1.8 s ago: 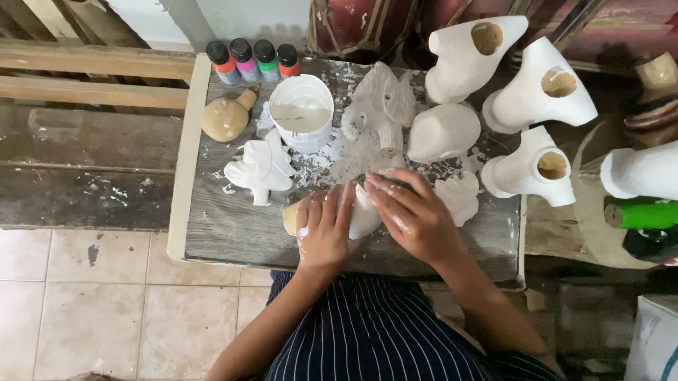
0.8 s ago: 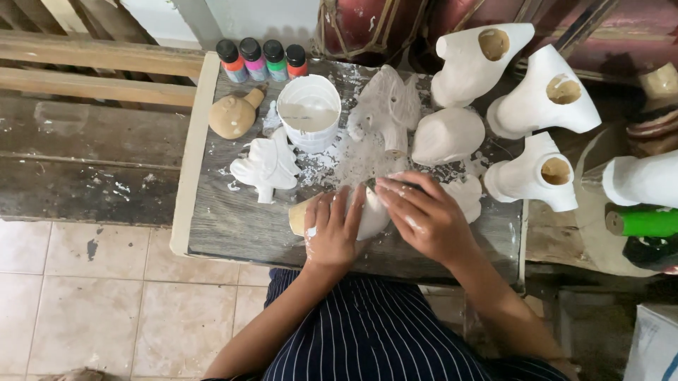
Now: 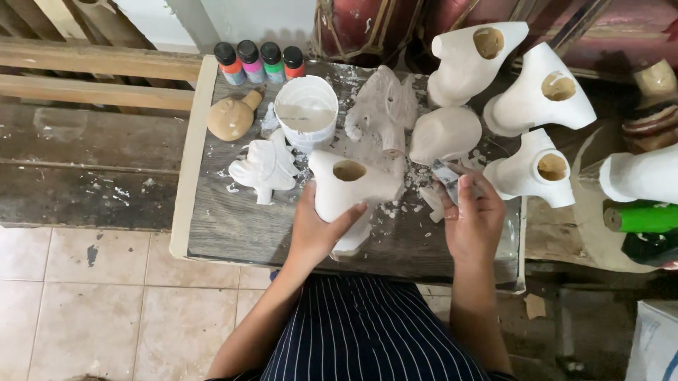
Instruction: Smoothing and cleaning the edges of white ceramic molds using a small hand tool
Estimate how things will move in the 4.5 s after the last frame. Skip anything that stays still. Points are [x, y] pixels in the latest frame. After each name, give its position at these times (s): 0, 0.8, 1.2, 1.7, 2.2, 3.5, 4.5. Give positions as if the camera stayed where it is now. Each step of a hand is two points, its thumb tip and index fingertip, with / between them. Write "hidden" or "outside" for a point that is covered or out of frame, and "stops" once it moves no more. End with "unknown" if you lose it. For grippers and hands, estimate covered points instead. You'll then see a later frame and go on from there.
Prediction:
white puppet torso with bare wooden base: [351, 199] [356, 210] [360, 215] [357, 199] [366, 207] [373, 197] [422, 139]
small gray sandpaper piece: [448, 179] [390, 185] [401, 179] [394, 195] hidden hidden hidden
left hand: [368, 209]/[334, 182] [361, 184]/[360, 192] [366, 187]/[362, 192] [328, 175]/[314, 184] [331, 180]/[307, 179] [318, 131]/[332, 142] [416, 149]/[395, 107]
right hand: [463, 178]/[457, 178] [406, 198]/[388, 191] [417, 194]/[400, 186] [409, 193]/[401, 185] [411, 197]/[396, 176] [402, 185]/[371, 185] [424, 161]/[430, 126]

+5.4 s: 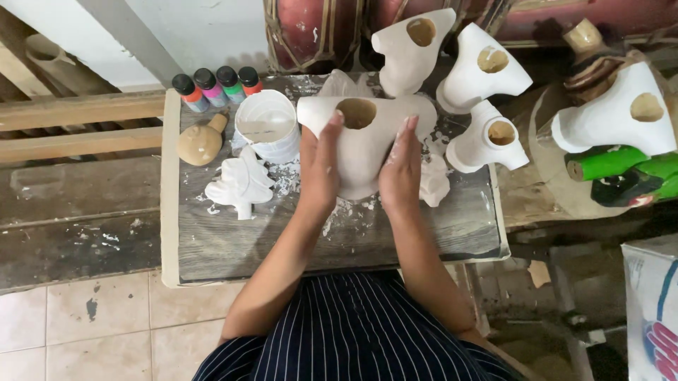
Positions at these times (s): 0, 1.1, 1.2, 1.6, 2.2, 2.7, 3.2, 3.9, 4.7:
white puppet torso with bare wooden base: [359, 143] [365, 174] [363, 178] [355, 187] [481, 195] [506, 217] [503, 211] [502, 209] [500, 187]
left hand: [343, 104]/[334, 96] [309, 95]/[342, 108] [294, 97]/[327, 114] [261, 99]/[299, 104] [327, 134]/[341, 144] [420, 177]/[429, 179] [461, 201]/[471, 179] [464, 210]/[478, 184] [379, 177]/[408, 174]
right hand: [409, 126]/[407, 113] [402, 133]/[396, 115] [393, 139]/[391, 117] [347, 216]/[357, 147] [482, 222]/[513, 192] [477, 215]/[522, 231] [465, 203]/[523, 214] [465, 217]/[534, 212] [536, 234]/[502, 204]

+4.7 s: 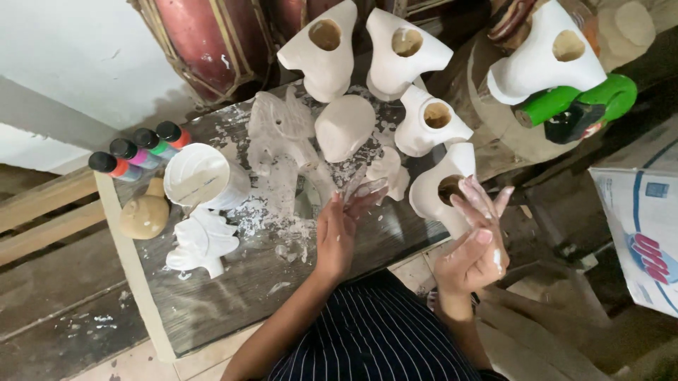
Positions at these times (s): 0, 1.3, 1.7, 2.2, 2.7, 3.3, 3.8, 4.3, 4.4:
white puppet torso with bare wooden base: [443, 190] [458, 194] stops
small gray sandpaper piece: [308, 197] [308, 197] [308, 197] [308, 197] [312, 191] [316, 184] [329, 194] [365, 217] [374, 222]
left hand: [333, 197]/[362, 183] [426, 223]/[426, 188] [420, 203]/[421, 168] [335, 219]/[318, 184] [291, 217]/[267, 177] [285, 208]/[285, 215] [262, 219]/[281, 212] [301, 220]/[310, 221] [308, 224]/[312, 233]
right hand: [487, 233]/[450, 205] [475, 187]/[500, 153] [472, 197]/[485, 164] [339, 197]/[331, 145] [294, 232]/[266, 192] [313, 199]/[325, 184] [318, 200]/[325, 197] [376, 209]/[379, 211] [383, 217]/[387, 216]

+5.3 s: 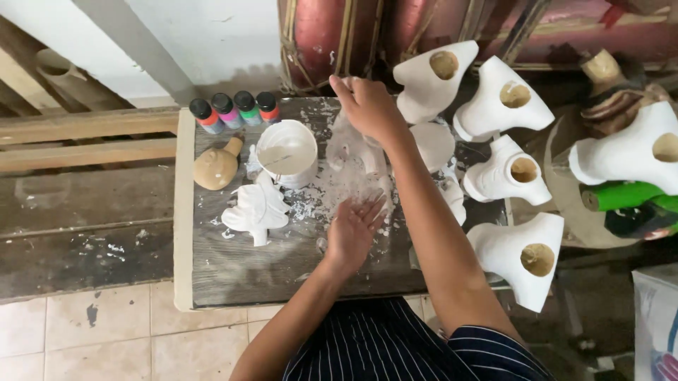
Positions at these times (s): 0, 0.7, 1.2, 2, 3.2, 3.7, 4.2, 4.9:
white puppet torso with bare wooden base: [518, 255] [518, 255] [518, 255] [518, 255] [518, 255] [518, 255] [522, 238] [364, 217]
small gray sandpaper piece: hidden [417, 247] [417, 247] [417, 247] hidden hidden hidden [435, 240]
left hand: [349, 199]/[368, 194] [338, 183]/[368, 178] [333, 189]/[369, 179] [327, 190]/[362, 179] [335, 206]/[355, 228] [503, 282]/[534, 242] [514, 271]/[523, 236] [342, 210]/[356, 187]
right hand: [333, 82]/[347, 97] [328, 67]/[359, 100] [321, 76]/[355, 106] [320, 69]/[353, 103] [389, 221]/[386, 223] [416, 243]/[426, 227] [437, 245]/[446, 226] [443, 256]/[438, 243]

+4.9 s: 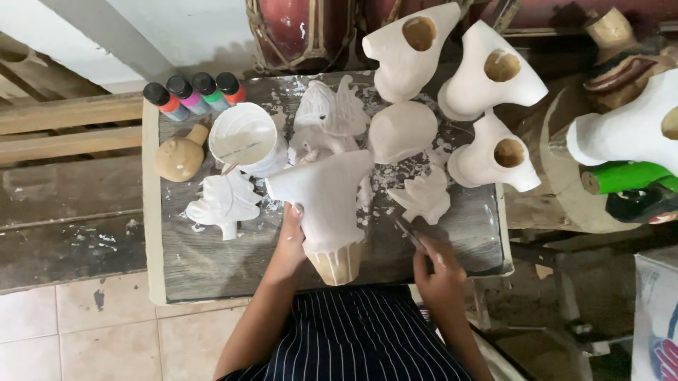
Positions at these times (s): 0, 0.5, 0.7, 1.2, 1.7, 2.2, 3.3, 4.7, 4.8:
white puppet torso with bare wooden base: [328, 212] [338, 231] [344, 235] [338, 226] [328, 225] stops
small gray sandpaper piece: [411, 233] [384, 207] [381, 205] [378, 204] [333, 201] [329, 201] [322, 216] [314, 211] [316, 223]
left hand: [299, 206]/[322, 179] [336, 216]/[330, 197] [347, 227]/[341, 201] [345, 221]/[316, 179] [313, 200]/[287, 177] [312, 196]/[297, 184] [306, 192]/[295, 175] [298, 191]/[287, 172] [302, 191]/[289, 173]
right hand: [419, 250]/[414, 236] [391, 220]/[397, 205] [385, 216]/[392, 205] [390, 211]/[389, 200] [346, 223]/[331, 212] [347, 225]/[330, 211] [332, 232]/[329, 223] [326, 225]/[320, 218] [326, 233]/[321, 229]

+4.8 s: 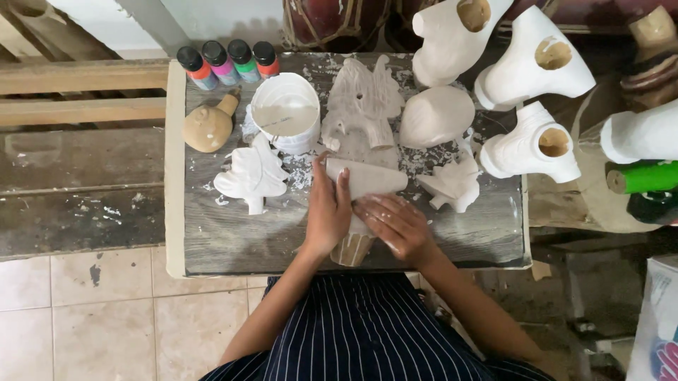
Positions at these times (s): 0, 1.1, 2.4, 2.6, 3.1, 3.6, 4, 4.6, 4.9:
small gray sandpaper piece: [356, 203] [352, 205] [370, 201] [356, 190] [353, 200] [359, 179] [353, 172] [347, 194] [344, 170]
left hand: [342, 170]/[326, 152] [338, 173]/[326, 155] [342, 174]/[327, 156] [338, 172]/[322, 154] [336, 172]/[322, 155] [337, 174]/[324, 157] [334, 174]/[323, 157] [330, 174]/[324, 156] [324, 173]/[320, 153]
right hand: [364, 214]/[359, 210] [362, 218]/[355, 213] [372, 212]/[371, 209] [366, 205]/[362, 197] [363, 213]/[354, 209] [370, 200]/[358, 192] [361, 190]/[350, 181] [357, 207]/[348, 201] [357, 191]/[346, 183]

